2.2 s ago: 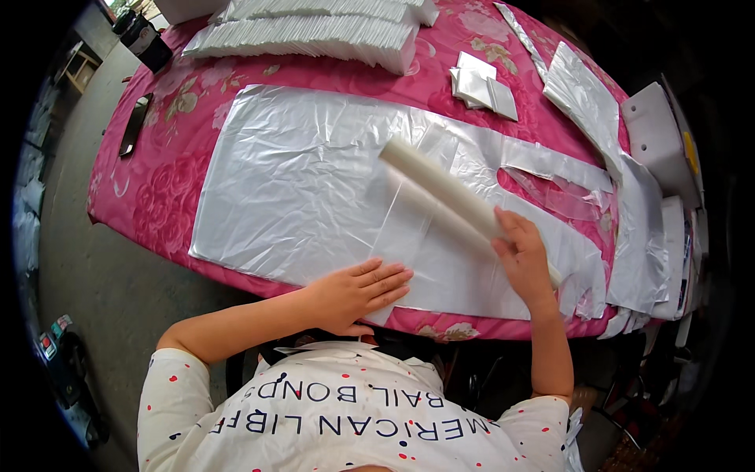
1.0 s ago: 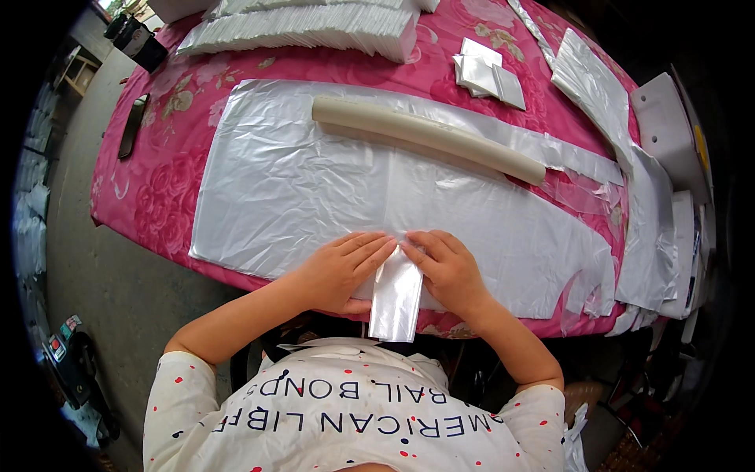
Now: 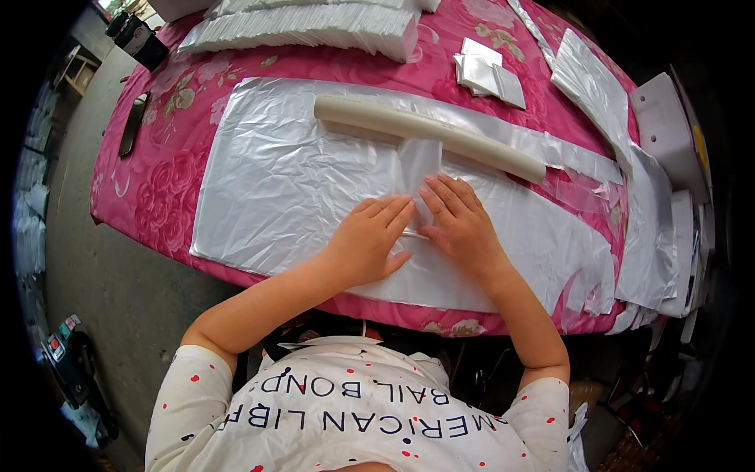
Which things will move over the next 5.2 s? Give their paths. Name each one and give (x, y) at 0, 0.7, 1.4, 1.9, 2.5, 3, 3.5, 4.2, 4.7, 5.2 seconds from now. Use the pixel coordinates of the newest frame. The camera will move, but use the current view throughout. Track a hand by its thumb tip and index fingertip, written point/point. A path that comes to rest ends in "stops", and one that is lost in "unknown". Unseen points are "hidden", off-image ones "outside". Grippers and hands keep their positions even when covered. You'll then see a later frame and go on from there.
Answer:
cream cylindrical roller tube: (432, 132) (432, 132) (432, 132) (432, 132) (432, 132) (432, 132) (426, 133) (480, 228) (478, 227) (483, 234)
thin white plastic apron: (419, 192) (409, 230) (415, 201) (417, 203) (447, 149) (467, 110) (478, 74) stops
thin white plastic apron: (368, 185) (368, 185) (368, 185) (368, 185) (368, 185) (368, 185) (368, 185) (368, 185) (368, 185) (482, 222)
left hand: (400, 249)/(411, 205) (384, 264)/(402, 227) (419, 236)/(420, 178) (430, 249)/(413, 175) (303, 306)/(315, 306) (345, 266)/(354, 235) (405, 262)/(420, 231) (472, 312)/(488, 260) (476, 310)/(494, 261) (477, 322)/(494, 272)
right hand: (431, 222)/(430, 189) (429, 245)/(419, 235) (424, 204)/(429, 222) (435, 228)/(448, 211) (291, 296)/(288, 255) (483, 122)/(483, 120) (485, 177)/(495, 148) (579, 258)/(589, 237) (508, 268)/(524, 235) (592, 261)/(595, 259)

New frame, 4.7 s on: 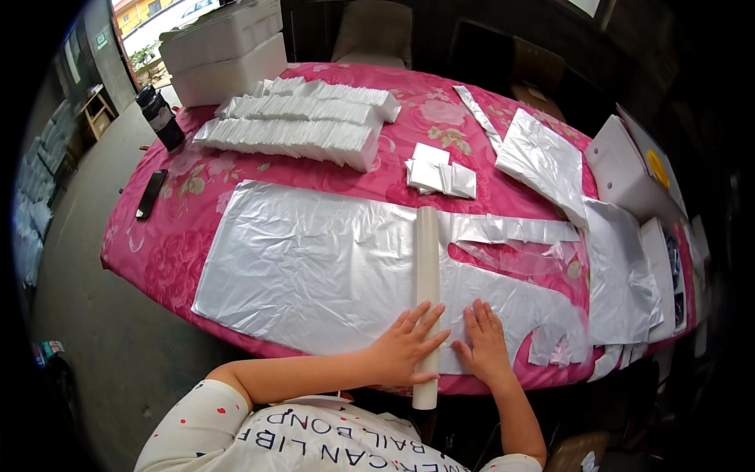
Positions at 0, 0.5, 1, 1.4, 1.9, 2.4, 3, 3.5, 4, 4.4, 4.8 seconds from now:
cream cylindrical roller tube: (426, 301) (432, 307) (432, 305) (419, 309) (425, 312) (425, 310) (423, 307) (423, 307) (419, 307) (312, 292) (248, 278)
thin white plastic apron: (377, 271) (400, 287) (396, 288) (344, 301) (343, 285) (353, 280) (345, 275) (349, 265) (352, 286) (308, 275) (260, 260)
left hand: (435, 374)/(447, 330) (436, 383)/(447, 340) (432, 339)/(436, 333) (254, 265)/(257, 257) (407, 318)/(414, 284) (408, 321)/(413, 285) (408, 326)/(412, 288) (412, 314)/(414, 276) (396, 212)/(413, 225) (217, 233)/(242, 228) (203, 339)/(210, 324)
right hand: (467, 337)/(479, 306) (559, 318)/(562, 316) (428, 368)/(431, 351) (414, 393)/(438, 383) (406, 402)/(416, 401) (430, 259)/(431, 274) (447, 166)/(431, 150) (288, 285)/(293, 248) (426, 329)/(426, 294) (270, 338)/(255, 309) (231, 294)/(222, 267)

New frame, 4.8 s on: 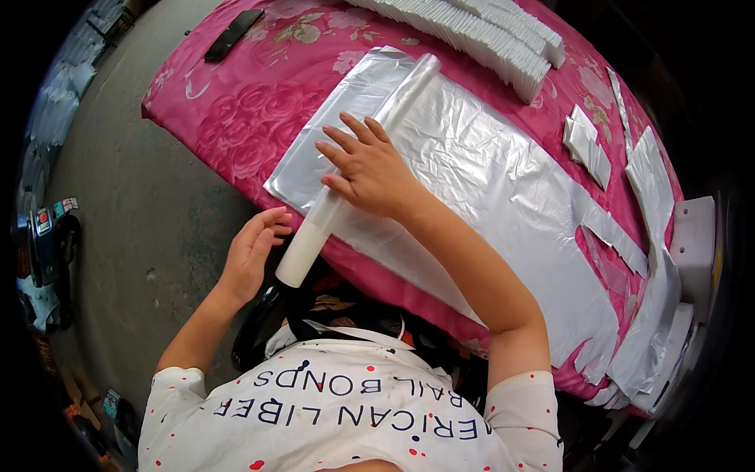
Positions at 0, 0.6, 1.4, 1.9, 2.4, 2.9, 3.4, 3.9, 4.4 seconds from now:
cream cylindrical roller tube: (357, 163) (380, 175) (503, 211) (492, 210) (421, 259) (421, 260) (390, 279) (481, 297) (506, 254)
thin white plastic apron: (372, 144) (393, 143) (505, 189) (493, 193) (448, 244) (448, 245) (514, 233) (510, 223) (505, 214)
left hand: (272, 229)/(283, 208) (319, 288)/(370, 258) (424, 304)/(432, 272) (416, 262)/(416, 265) (361, 309)/(363, 302) (359, 315)/(362, 301) (319, 322)/(332, 301) (366, 291)/(393, 260) (429, 302)/(459, 275)
right hand: (327, 177)/(324, 139) (389, 116)/(387, 104) (483, 192)/(482, 169) (474, 190)/(481, 173) (544, 192)/(531, 191) (517, 209)/(513, 214) (594, 221)/(589, 224) (593, 212)/(589, 213) (558, 182)/(554, 185)

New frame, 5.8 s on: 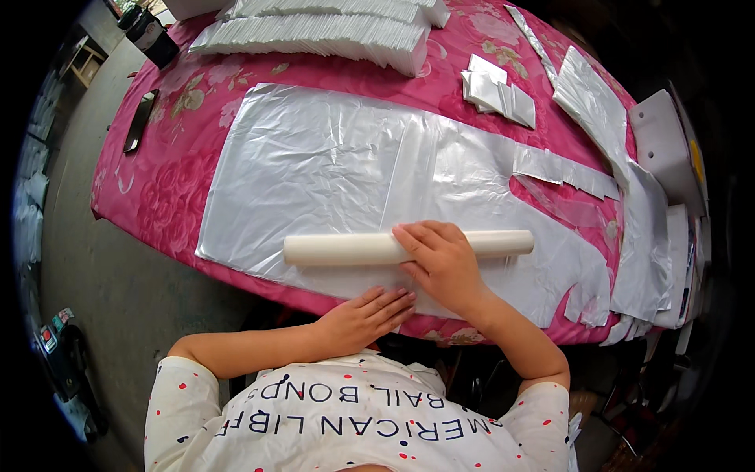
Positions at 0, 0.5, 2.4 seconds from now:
cream cylindrical roller tube: (408, 247) (439, 136) (439, 136)
thin white plastic apron: (407, 206) (401, 231) (411, 196)
left hand: (377, 342)/(409, 307) (367, 324)/(394, 306) (390, 243)/(403, 205)
right hand: (410, 262)/(401, 226) (432, 185)/(416, 157) (422, 226)/(418, 196)

